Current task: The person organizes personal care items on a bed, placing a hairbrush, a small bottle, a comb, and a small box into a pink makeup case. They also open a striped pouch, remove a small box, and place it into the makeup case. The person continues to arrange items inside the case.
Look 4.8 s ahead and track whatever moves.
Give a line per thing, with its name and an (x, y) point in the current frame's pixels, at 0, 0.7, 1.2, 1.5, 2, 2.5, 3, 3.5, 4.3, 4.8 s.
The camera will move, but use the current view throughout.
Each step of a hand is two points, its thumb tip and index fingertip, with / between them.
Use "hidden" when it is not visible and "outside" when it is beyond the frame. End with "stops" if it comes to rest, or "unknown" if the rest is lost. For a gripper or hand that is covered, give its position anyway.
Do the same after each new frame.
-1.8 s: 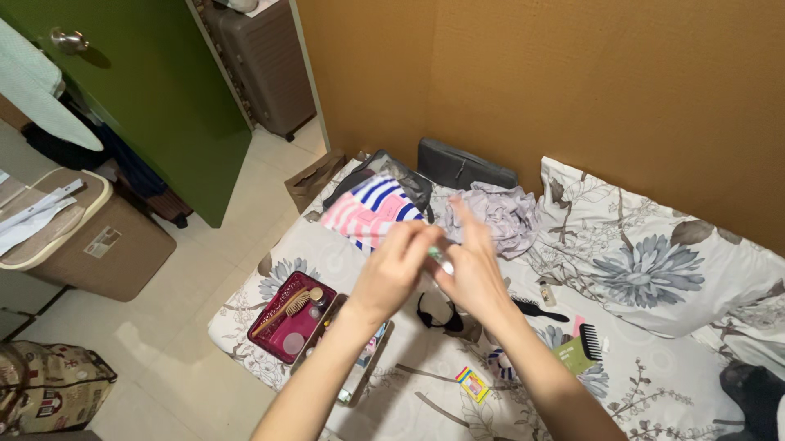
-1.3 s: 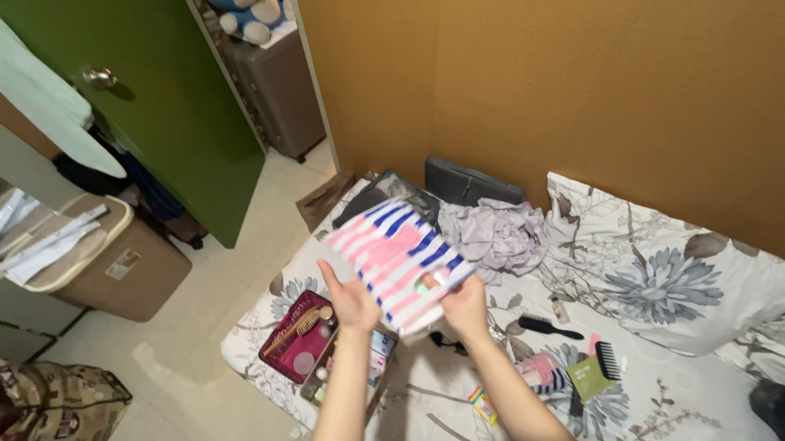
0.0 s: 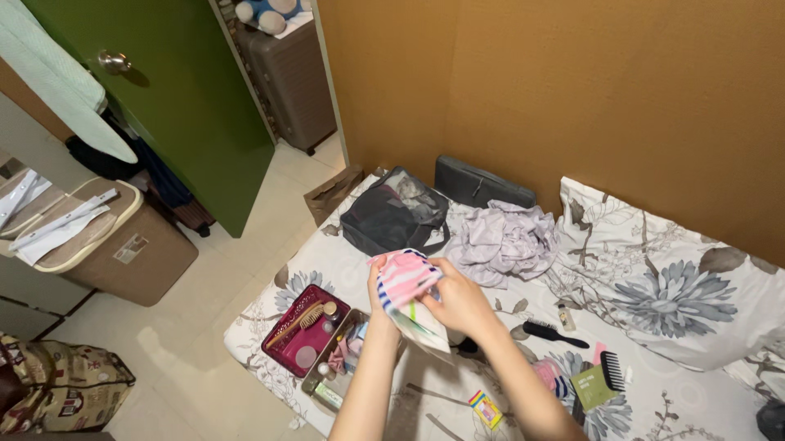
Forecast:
pink and blue striped pouch: (407, 292) (394, 294) (389, 303) (389, 300) (389, 299) (400, 301) (409, 309) (401, 320) (395, 333) (404, 317)
white sachet with green stripe: (421, 317) (403, 308) (407, 313) (408, 305) (430, 280) (479, 269) (485, 297) (478, 306) (485, 315) (477, 338)
left hand: (381, 257)/(406, 256) (375, 255)/(399, 254) (376, 261)/(404, 261) (368, 264)/(394, 260) (364, 272)/(386, 264) (369, 269)/(394, 265) (379, 273)/(406, 272) (371, 277)/(402, 279) (364, 308)/(389, 295) (372, 313)/(384, 295)
right hand: (424, 297)/(425, 283) (414, 286)/(415, 278) (400, 336)/(408, 299) (406, 318)/(411, 301) (437, 289)/(429, 281) (478, 275)/(481, 252) (490, 277)/(454, 273) (490, 281)/(446, 274) (484, 286)/(446, 291) (476, 317)/(443, 319)

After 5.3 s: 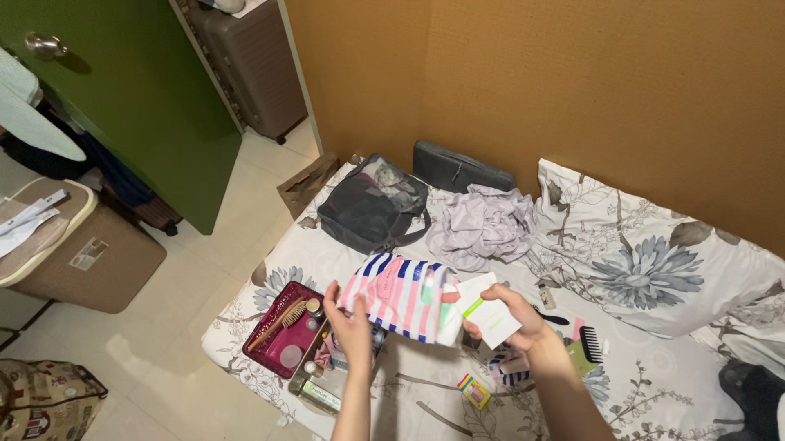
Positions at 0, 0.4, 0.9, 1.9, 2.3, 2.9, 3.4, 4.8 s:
pink and blue striped pouch: (400, 298) (420, 303) (438, 306) (399, 302) (429, 325) (415, 320) (396, 316) (381, 318)
white sachet with green stripe: (489, 312) (484, 308) (479, 303) (464, 297) (418, 284) (414, 284) (414, 284) (404, 278)
second white sachet with green stripe: hidden hidden hidden hidden (494, 289) (479, 290) (453, 287) (440, 280)
left hand: (359, 297)/(334, 283) (419, 304)/(406, 262) (454, 316)/(429, 275) (459, 308)/(457, 298) (413, 287)/(415, 281) (411, 294)/(421, 281) (435, 299)/(435, 294) (422, 291)/(426, 289)
right hand: (483, 292)/(460, 300) (473, 290)/(461, 299) (473, 281)/(450, 292) (472, 262)/(442, 272) (503, 251)/(458, 257) (466, 284)/(463, 261) (448, 300)/(470, 256) (457, 296)/(474, 263)

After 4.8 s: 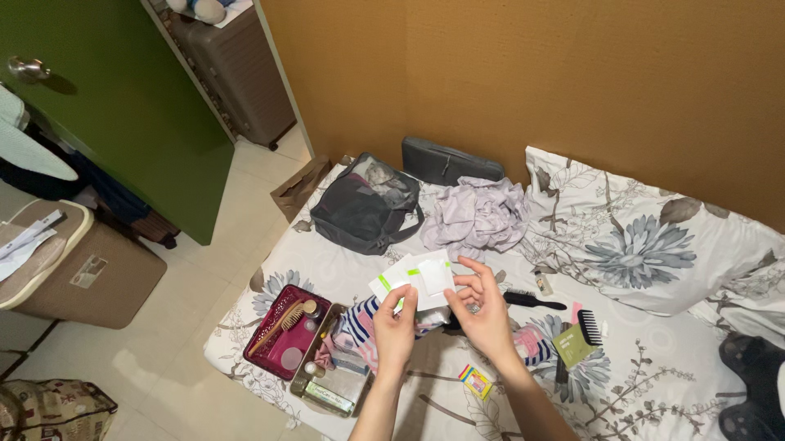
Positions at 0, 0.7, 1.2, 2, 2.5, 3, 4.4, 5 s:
pink and blue striped pouch: (374, 322) (369, 320) (416, 323) (418, 329) (420, 329) (412, 331) (421, 331) (412, 311)
white sachet with green stripe: (394, 281) (393, 281) (411, 284) (420, 289) (433, 291) (436, 287) (439, 290) (453, 352)
second white sachet with green stripe: (429, 279) (434, 286) (474, 274) (456, 285) hidden hidden hidden hidden
left hand: (413, 292)/(417, 289) (420, 297)/(414, 290) (412, 298)/(378, 267) (417, 300)/(414, 289) (425, 302)/(426, 291) (426, 302)/(432, 293) (423, 300)/(411, 283) (392, 282)/(398, 271)
right hand: (447, 294)/(461, 260) (449, 300)/(448, 270) (493, 278)/(491, 263) (467, 272)/(454, 271) (439, 286)/(441, 278) (442, 281)/(442, 274) (438, 293)/(442, 275) (455, 361)/(456, 352)

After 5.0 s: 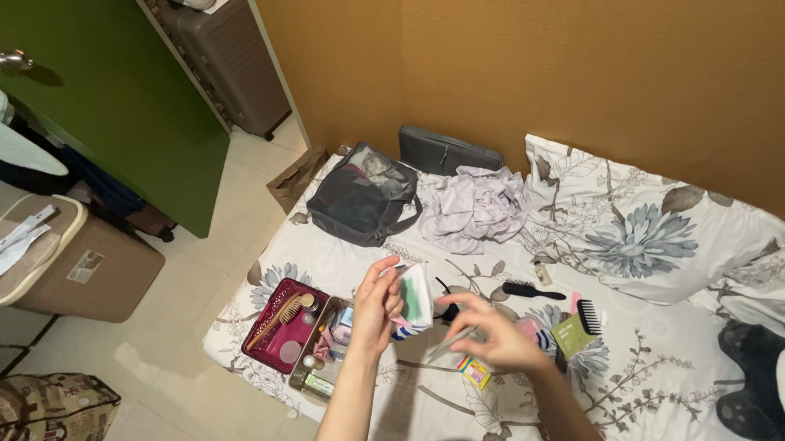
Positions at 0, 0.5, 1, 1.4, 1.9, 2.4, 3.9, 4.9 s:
pink and blue striped pouch: (411, 300) (408, 315) (411, 319) (413, 324) (413, 333) (398, 322) (378, 343) (373, 355)
white sachet with green stripe: (451, 342) hidden hidden hidden hidden (448, 298) (382, 312) (345, 319)
left hand: (390, 272)/(396, 260) (422, 314)/(405, 290) (392, 322)/(393, 304) (393, 322)/(395, 312) (403, 316)/(406, 318) (401, 315)/(411, 298) (376, 339)/(373, 332) (348, 328)/(353, 319)
right hand: (453, 350)/(455, 341) (442, 353)/(428, 336) (452, 368)/(448, 357) (448, 359)/(439, 343) (455, 351)/(446, 341) (448, 303)/(452, 284) (400, 325)/(405, 297) (384, 322)/(391, 310)

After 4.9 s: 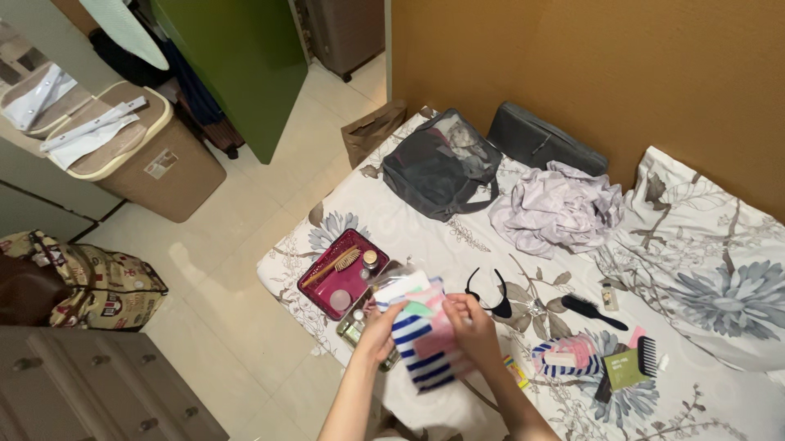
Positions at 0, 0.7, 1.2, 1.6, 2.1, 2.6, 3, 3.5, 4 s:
pink and blue striped pouch: (426, 336) (427, 318) (424, 344) (383, 350) (325, 283) (355, 253) (366, 250) (376, 255) (373, 257)
left hand: (405, 301)/(410, 293) (414, 304)/(413, 294) (384, 300)/(363, 284) (366, 339)/(376, 322) (308, 291)/(313, 265) (350, 255)/(357, 246) (363, 245)/(368, 243) (368, 246)/(379, 251) (368, 264)/(379, 265)
right hand: (446, 307)/(453, 295) (441, 333)/(464, 304) (437, 355)/(434, 345) (410, 354)/(405, 350) (404, 309)/(409, 291) (446, 378)/(448, 365) (436, 373)/(438, 362) (419, 354)/(420, 345) (425, 378)/(425, 368)

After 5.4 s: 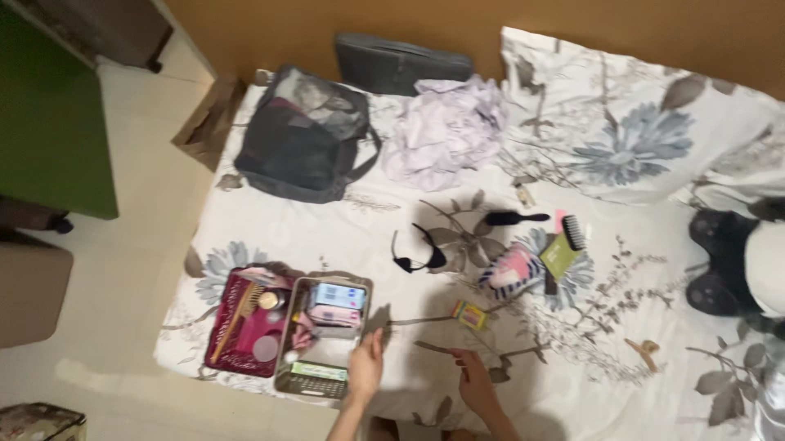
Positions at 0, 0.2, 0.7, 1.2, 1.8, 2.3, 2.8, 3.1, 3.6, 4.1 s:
small yellow packet with colorful stripes: (470, 315) (470, 315) (475, 323) (475, 321) (481, 346) (508, 332) (485, 314) (460, 312) (427, 302) (393, 320)
left hand: (379, 338)/(378, 346) (421, 353)/(420, 328) (464, 327)/(478, 298) (474, 329)/(461, 306) (488, 363)/(465, 332) (503, 346)/(483, 310) (448, 303)/(469, 302) (448, 314)/(443, 297) (379, 311)/(388, 298) (374, 319)/(382, 308)
right hand: (465, 370)/(450, 348) (496, 369)/(490, 353) (536, 383)/(531, 375) (544, 384)/(539, 379) (519, 339)/(513, 336) (515, 321)/(514, 310) (508, 308)/(504, 308) (483, 303)/(482, 303) (451, 298)/(448, 294) (417, 321)/(415, 307)

